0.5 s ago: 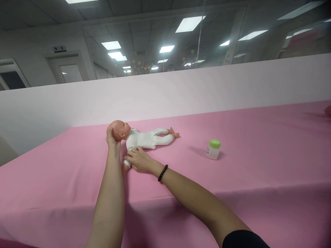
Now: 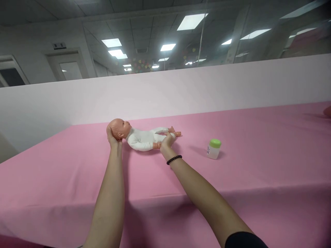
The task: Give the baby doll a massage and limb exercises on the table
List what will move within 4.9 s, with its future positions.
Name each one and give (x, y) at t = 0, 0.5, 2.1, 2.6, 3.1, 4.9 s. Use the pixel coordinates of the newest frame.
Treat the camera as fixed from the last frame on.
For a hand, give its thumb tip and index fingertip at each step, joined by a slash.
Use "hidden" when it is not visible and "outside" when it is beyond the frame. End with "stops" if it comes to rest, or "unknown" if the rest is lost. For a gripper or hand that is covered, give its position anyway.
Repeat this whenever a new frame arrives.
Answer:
baby doll with white body: (142, 139) (143, 140) (135, 152) (135, 154) (138, 152) (143, 150)
left hand: (110, 125)/(118, 123) (106, 132)/(114, 127) (105, 142)/(110, 131) (90, 144)/(99, 133) unknown

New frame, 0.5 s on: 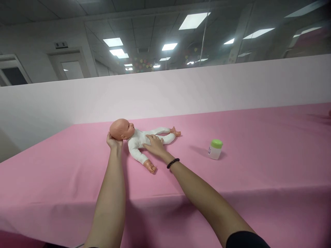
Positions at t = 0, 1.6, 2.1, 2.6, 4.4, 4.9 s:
baby doll with white body: (143, 140) (135, 151) (135, 154) (139, 152) (144, 150) (144, 150)
left hand: (107, 131)/(114, 127) (106, 142)/(111, 131) (90, 144)/(99, 132) unknown
right hand: (144, 143)/(146, 135) (134, 153)/(139, 154) (135, 152)/(137, 153) (126, 157)/(127, 138) (130, 164)/(137, 136) (140, 158)/(135, 136)

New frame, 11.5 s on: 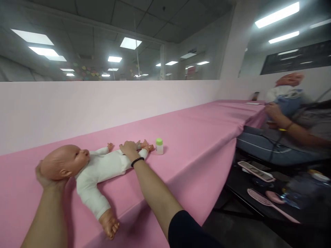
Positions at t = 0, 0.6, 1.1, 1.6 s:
right hand: (122, 145)/(124, 149) (93, 155)/(91, 158) (106, 153)/(114, 150) (96, 160)/(105, 159)

